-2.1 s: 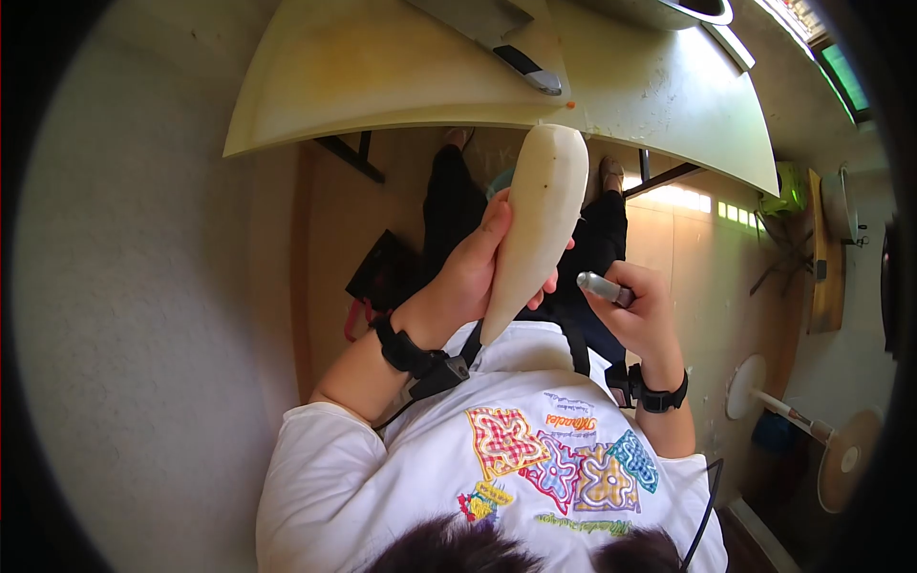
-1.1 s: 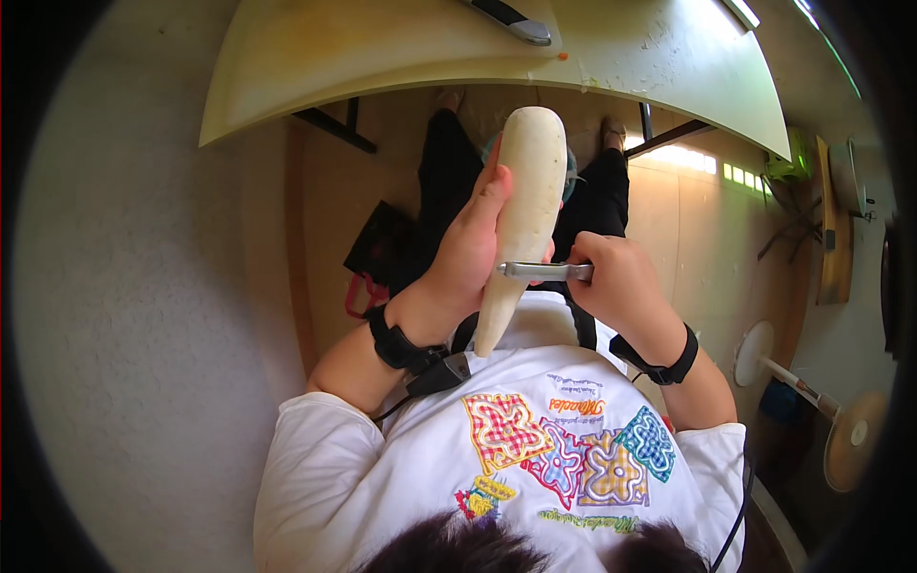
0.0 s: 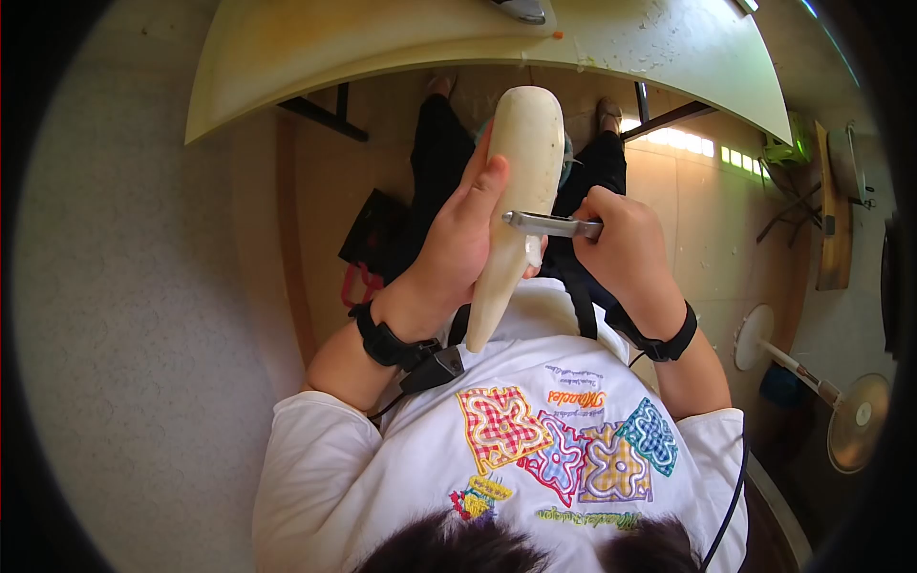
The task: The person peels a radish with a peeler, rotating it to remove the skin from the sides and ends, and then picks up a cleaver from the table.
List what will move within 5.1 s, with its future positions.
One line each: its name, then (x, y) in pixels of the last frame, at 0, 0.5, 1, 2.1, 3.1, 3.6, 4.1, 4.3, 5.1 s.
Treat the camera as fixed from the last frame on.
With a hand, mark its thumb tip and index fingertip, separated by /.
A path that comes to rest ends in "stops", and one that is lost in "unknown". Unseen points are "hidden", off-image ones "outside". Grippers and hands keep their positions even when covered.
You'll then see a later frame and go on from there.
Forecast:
white daikon radish: (519, 205) (511, 208) (517, 216) (521, 226) (547, 240) (535, 205) (530, 205) (530, 192) (537, 140)
metal vegetable peeler: (556, 225) (608, 211) (556, 250) (569, 222) (628, 195) (739, 180) hidden (757, 452) (671, 25)
left hand: (494, 152)/(511, 125) (474, 143)/(552, 183) (484, 157)/(557, 183) (488, 170)/(555, 207) (527, 201)/(570, 168) (522, 151)/(539, 132) (520, 147)/(537, 129) (513, 152)/(531, 134) (489, 160)/(524, 167)
right hand: (581, 226)/(585, 217) (617, 205)/(635, 223) (578, 249)/(582, 237) (588, 224)/(590, 221) (610, 198)/(614, 201) (661, 228)/(686, 247) unknown

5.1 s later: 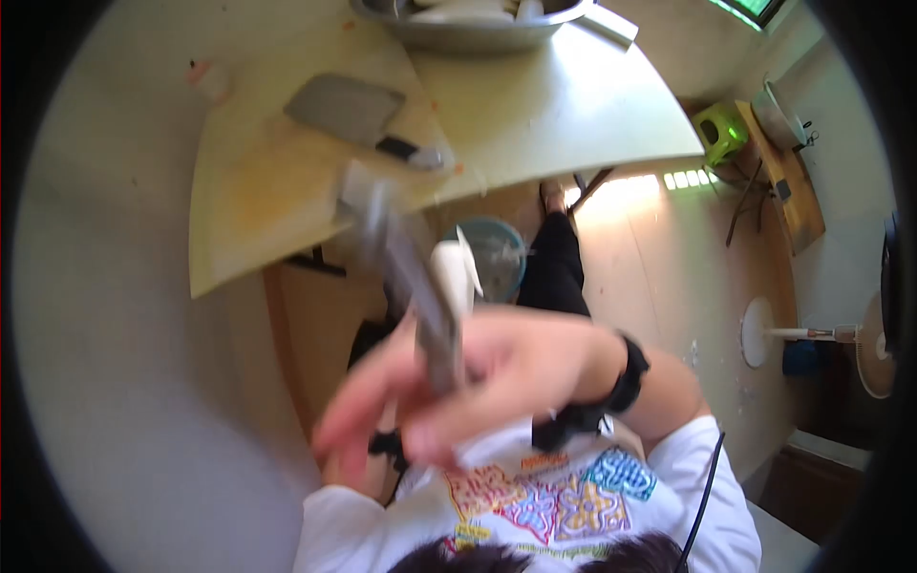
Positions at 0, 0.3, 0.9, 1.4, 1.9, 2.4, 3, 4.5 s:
white daikon radish: (453, 281) (437, 328) (456, 327) (445, 331) (455, 334) (461, 339) (467, 347) (458, 340)
metal vegetable peeler: (413, 279) (471, 285) (517, 275) (530, 269) (494, 339) (500, 344) (495, 329) (479, 380)
left hand: (420, 308)/(451, 301) (410, 290)/(445, 282) (428, 298)/(446, 264) (414, 303)/(444, 274) (422, 300)/(476, 303) (439, 311)/(459, 276) (436, 317)/(461, 287) (427, 310)/(455, 284)
right hand: (403, 453)/(350, 443) (479, 290)/(475, 280) (491, 307)/(507, 285) (531, 290)/(543, 277) (507, 343)/(515, 332) (511, 350)/(517, 340) (510, 330)/(514, 329) (496, 389)/(496, 367)

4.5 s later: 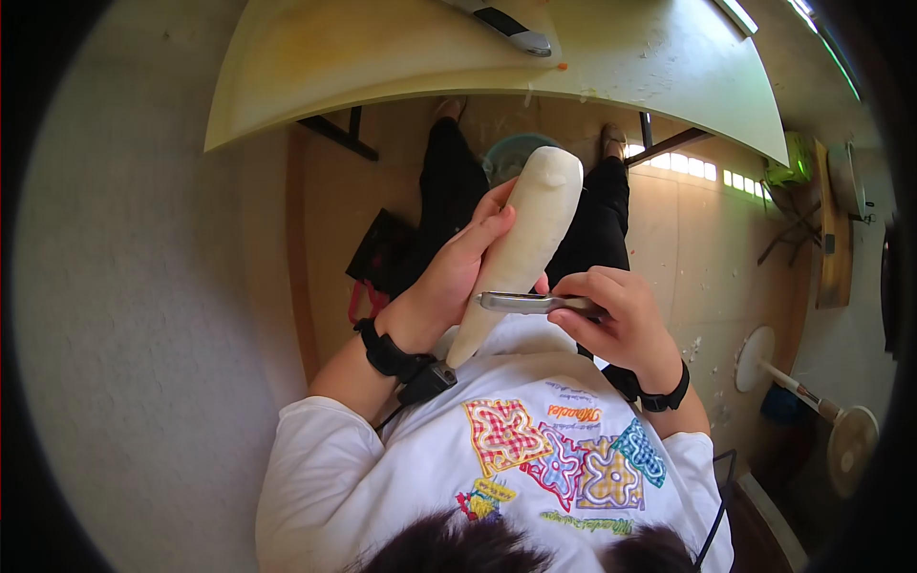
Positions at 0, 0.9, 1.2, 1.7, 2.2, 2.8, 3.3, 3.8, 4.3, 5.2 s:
white daikon radish: (523, 248) (522, 257) (521, 256) (521, 256) (526, 268) (521, 252) (536, 266) (516, 262) (486, 240) (508, 246)
metal vegetable peeler: (536, 304) (564, 245) (564, 243) (564, 248) (596, 219) (611, 206) (652, 187) (708, 165) (593, 262) (532, 297)
strip of radish peel: hidden (546, 252) (546, 252) (541, 274) hidden hidden hidden (616, 208) hidden hidden
left hand: (501, 200)/(535, 182) (501, 206)/(531, 186) (509, 218)/(526, 183) (525, 292)/(524, 185) (526, 316)/(535, 204) (513, 325)/(521, 189) (537, 327)/(545, 218) (490, 242)/(539, 217) (459, 190)/(515, 201) (470, 188)/(525, 189)
right hand: (551, 320)/(562, 293) (574, 266)/(583, 247) (574, 263)/(581, 247) (573, 267)/(581, 252) (602, 242)/(607, 234) (616, 226)/(613, 238) (602, 248)/(610, 195) (660, 191)/(665, 174) (605, 284)/(600, 273) (545, 311)/(554, 292)

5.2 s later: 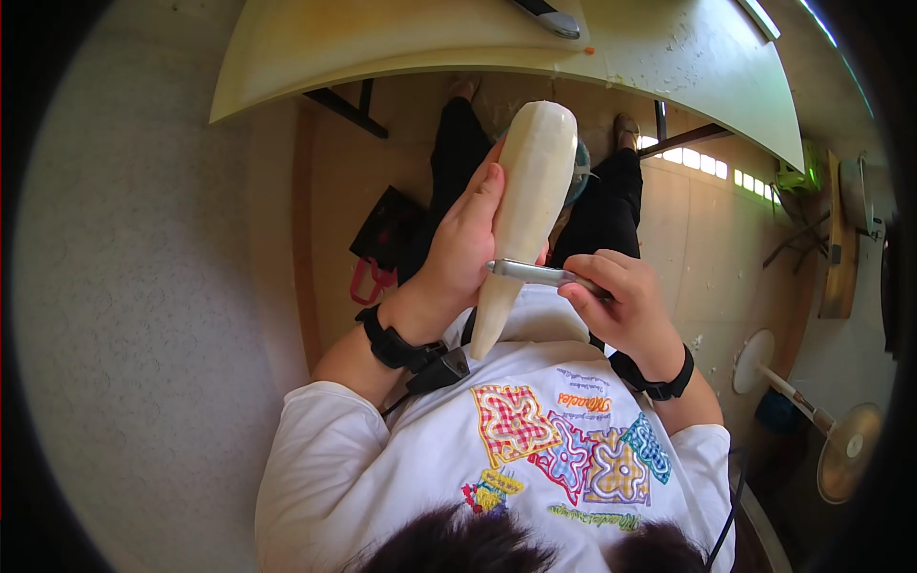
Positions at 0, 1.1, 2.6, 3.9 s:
white daikon radish: (524, 221) (543, 236) (538, 228) (566, 274)
metal vegetable peeler: (546, 276) (640, 140) (557, 296) (635, 156)
left hand: (488, 159)/(543, 165) (503, 181)/(557, 160) (515, 170)/(540, 140) (538, 223)/(588, 205)
right hand: (559, 291)/(568, 272) (649, 174)/(642, 179) (570, 314)/(583, 290) (647, 192)/(639, 190)

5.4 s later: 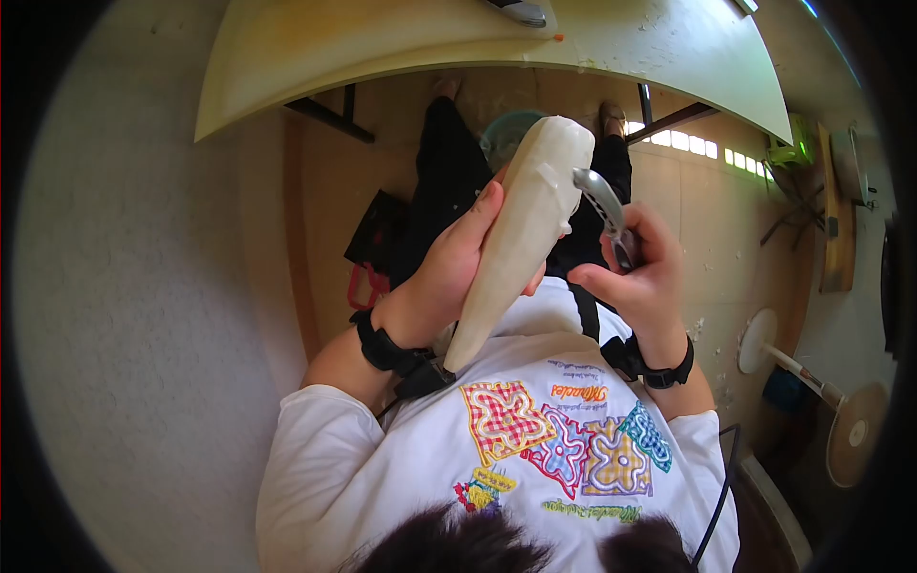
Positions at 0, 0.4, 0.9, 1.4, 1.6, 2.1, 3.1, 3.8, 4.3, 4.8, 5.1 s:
white daikon radish: (524, 233) (523, 237) (529, 248) (514, 233) (500, 220) (512, 235) (513, 236) (506, 241) (505, 241) (507, 223) (512, 159)
metal vegetable peeler: (608, 213) (655, 151) (655, 155) (652, 174) (604, 232) (541, 269) hidden (567, 213) (646, 140) (641, 153) (646, 167)
left hand: (490, 180)/(546, 166) (489, 187)/(552, 176) (494, 195)/(561, 190) (502, 213)/(561, 208) (483, 193)/(548, 190) (468, 165)/(556, 215) (470, 173)/(553, 216) (461, 175)/(553, 230) (457, 177)/(553, 223) (497, 201)/(524, 159) (529, 220)/(500, 109)
right hand: (570, 267)/(602, 235) (612, 194)/(608, 191) (593, 202)/(601, 166) (639, 213)/(639, 216) (601, 262)/(613, 249) (558, 287)/(568, 259) unknown

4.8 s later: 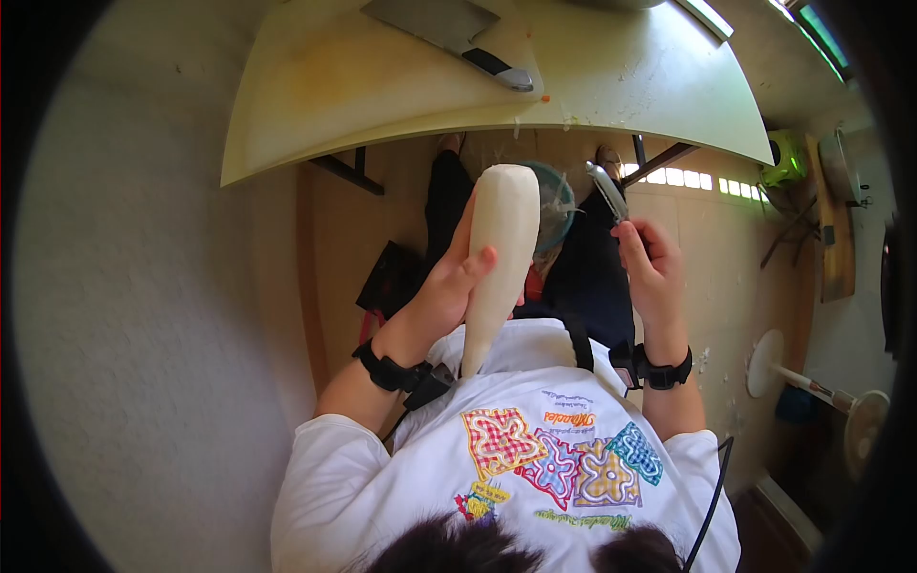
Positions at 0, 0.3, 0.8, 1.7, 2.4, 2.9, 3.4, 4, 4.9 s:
white daikon radish: (499, 261) (502, 211) (513, 258) (513, 307) (505, 256) (506, 264) (546, 334) (519, 240) (531, 265)
metal vegetable peeler: (610, 196) (616, 208) (625, 279) (573, 242) (551, 274) (554, 258) (563, 212) (549, 252) (590, 208)
left hand: (488, 243)/(512, 210) (517, 258)/(492, 173) (507, 281)/(502, 217) (518, 317)/(515, 270) (509, 277)/(493, 219) (510, 287)/(497, 226) (552, 335)/(563, 285) (522, 262)/(508, 204) (542, 281)/(514, 211)
right hand: (618, 226)/(615, 229) (623, 234)/(620, 239) (631, 314)/(632, 311) (585, 261)/(593, 268) (555, 291)/(571, 284) (555, 277)/(576, 280) (573, 230)/(592, 250) (564, 276)/(573, 269) (595, 237)/(590, 257)

